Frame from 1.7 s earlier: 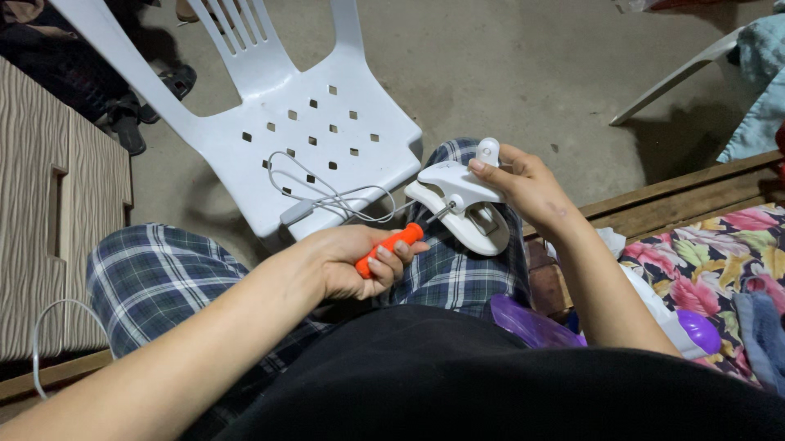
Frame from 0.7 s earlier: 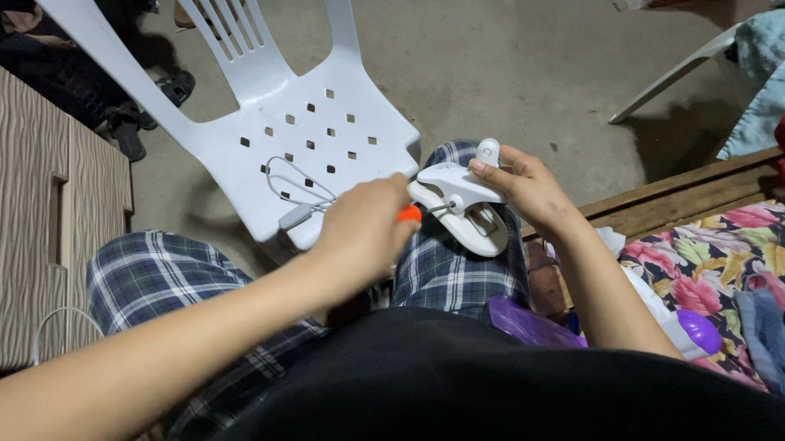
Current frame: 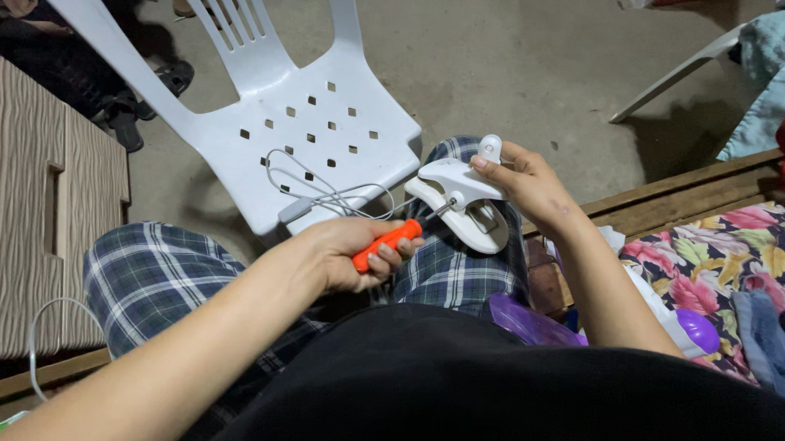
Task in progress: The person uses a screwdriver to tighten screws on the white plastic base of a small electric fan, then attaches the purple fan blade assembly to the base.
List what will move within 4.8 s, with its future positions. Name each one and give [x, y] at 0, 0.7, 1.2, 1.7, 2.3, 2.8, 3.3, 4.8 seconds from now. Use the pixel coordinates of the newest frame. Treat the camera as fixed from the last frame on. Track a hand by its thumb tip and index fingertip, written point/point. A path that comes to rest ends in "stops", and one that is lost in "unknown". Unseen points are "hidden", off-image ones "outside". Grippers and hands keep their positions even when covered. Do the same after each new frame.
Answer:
orange-handled screwdriver: [397, 238] [403, 225] [407, 214] [398, 239] [414, 209] [413, 212] [396, 231] [411, 200]
left hand: [403, 222]/[419, 242] [422, 231]/[429, 216] [413, 205]/[398, 222] [408, 232]/[421, 242] [419, 219]/[397, 214] [410, 217]/[404, 199] [408, 204]/[410, 241] [424, 209]/[404, 206]

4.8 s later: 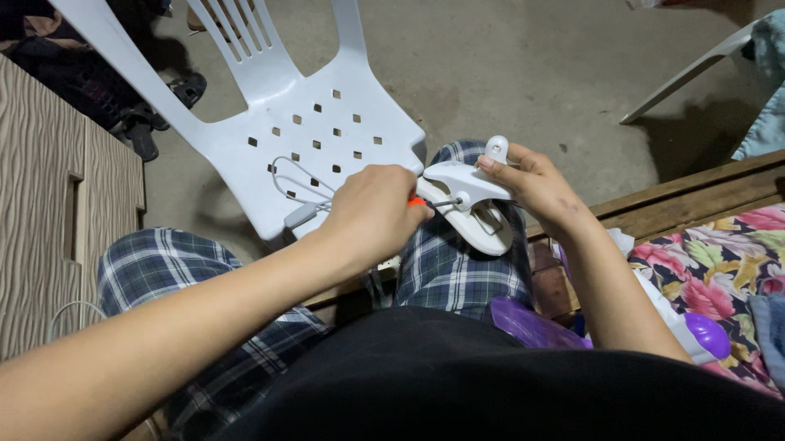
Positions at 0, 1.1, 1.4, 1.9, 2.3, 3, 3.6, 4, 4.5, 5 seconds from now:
orange-handled screwdriver: [415, 202] [416, 208] [444, 187] [412, 183] [399, 221] [414, 205] [448, 185] [413, 202] [403, 223] [403, 194]
left hand: [427, 212]/[407, 208] [417, 203]/[401, 221] [425, 189]/[433, 179] [414, 192]/[398, 173] [425, 212]/[403, 234] [420, 195]/[402, 220] [412, 202]/[415, 193] [424, 186]/[399, 219] [408, 218]/[416, 228] [422, 198]/[396, 208]
right hand: [482, 161]/[475, 162] [484, 160]/[476, 163] [491, 147]/[482, 154] [493, 147]/[487, 154] [483, 160]/[481, 158] [487, 149]/[484, 146] [493, 142]/[484, 151] [487, 154]/[484, 152] [486, 160]/[482, 161] [480, 149]/[481, 148]

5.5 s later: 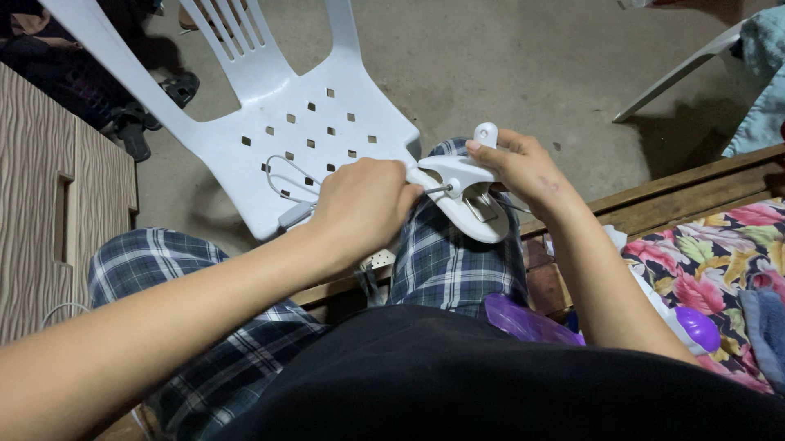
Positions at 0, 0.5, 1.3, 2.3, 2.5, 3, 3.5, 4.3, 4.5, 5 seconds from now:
orange-handled screwdriver: [426, 191] [401, 198] [393, 194] [435, 185] [418, 182] [392, 206] [406, 197] [401, 200] [390, 210] [403, 208]
left hand: [417, 192]/[391, 200] [406, 212]/[391, 222] [407, 209]/[390, 182] [407, 197]/[415, 185] [391, 194]/[410, 167] [415, 193]/[415, 228] [422, 209]/[394, 214] [401, 214]/[385, 220] [405, 198]/[413, 226] [410, 193]/[402, 229]

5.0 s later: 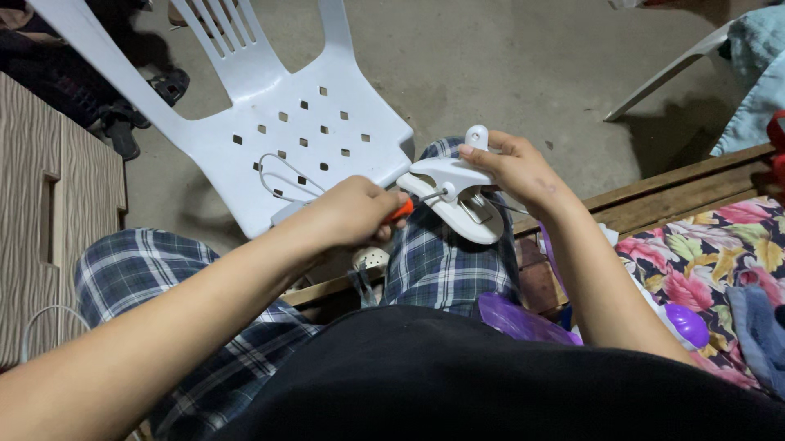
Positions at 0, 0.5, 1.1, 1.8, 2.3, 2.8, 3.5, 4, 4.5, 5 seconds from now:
orange-handled screwdriver: [399, 211] [412, 201] [405, 209] [415, 209] [419, 202] [391, 219] [402, 221] [432, 206] [391, 219] [398, 220]
left hand: [406, 195]/[397, 231] [414, 216]/[386, 217] [409, 216]/[386, 238] [418, 211]/[404, 243] [387, 228]/[391, 218] [411, 197]/[422, 235] [417, 209]/[407, 236] [407, 230]/[405, 220] [402, 203]/[421, 236] [407, 209]/[403, 239]

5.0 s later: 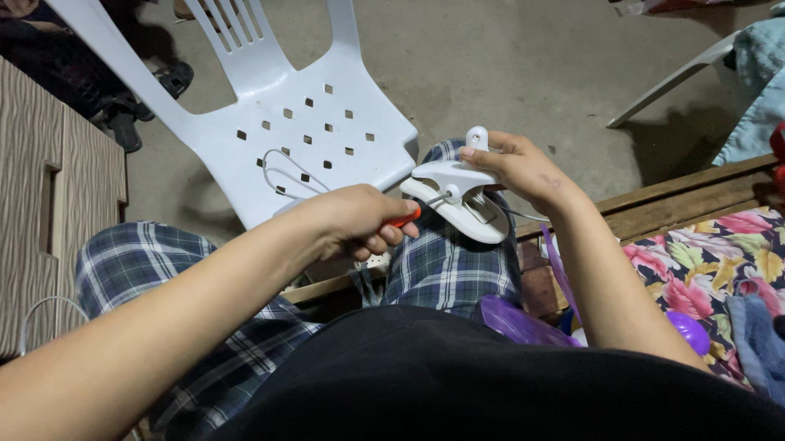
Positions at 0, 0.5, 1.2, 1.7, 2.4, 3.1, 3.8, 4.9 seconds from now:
orange-handled screwdriver: [402, 217] [419, 204] [402, 222] [408, 212] [416, 207] [397, 225] [409, 212] [406, 165]
white plastic fan clip base: [457, 190] [460, 188] [461, 190] [457, 190] [456, 189] [461, 189] [456, 190] [459, 157]
left hand: [412, 206]/[407, 236] [397, 225]/[394, 217] [416, 206]/[426, 229] [421, 222]/[397, 245] [404, 222]/[392, 218] [415, 204]/[426, 230] [422, 220]/[391, 229] [449, 180]/[423, 189]
right hand: [465, 154]/[462, 153] [467, 149]/[463, 155] [472, 154]/[466, 151] [470, 133]/[466, 144] [469, 129]/[465, 154] [480, 132]/[468, 154] [469, 136]/[465, 152] [515, 121]/[480, 141]

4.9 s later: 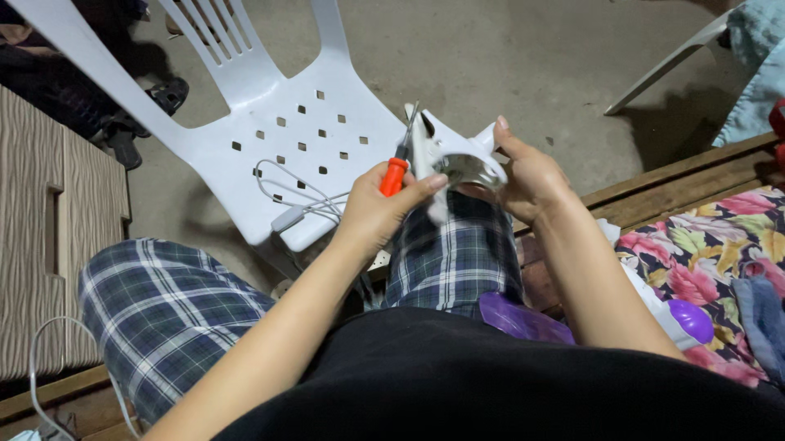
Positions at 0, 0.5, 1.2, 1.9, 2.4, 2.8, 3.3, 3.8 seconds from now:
orange-handled screwdriver: [396, 170] [361, 153] [333, 193] [363, 189] [350, 193] stops
white plastic fan clip base: [449, 159] [431, 139] [376, 142] [410, 142] [400, 150] [401, 149] [401, 155] [402, 156]
left hand: [439, 183]/[415, 193] [395, 156]/[388, 161] [343, 171]/[353, 175] [371, 172]/[382, 176] [362, 173]/[370, 177] [361, 173]/[367, 179] [361, 180]/[367, 183] [360, 182]/[367, 185]
right hand: [504, 121]/[471, 143] [489, 143]/[476, 145] [643, 228]/[644, 237] [571, 249]/[559, 231] [551, 232]/[558, 233] [543, 236]/[543, 233] [587, 225]/[584, 216] [558, 230]/[562, 225]

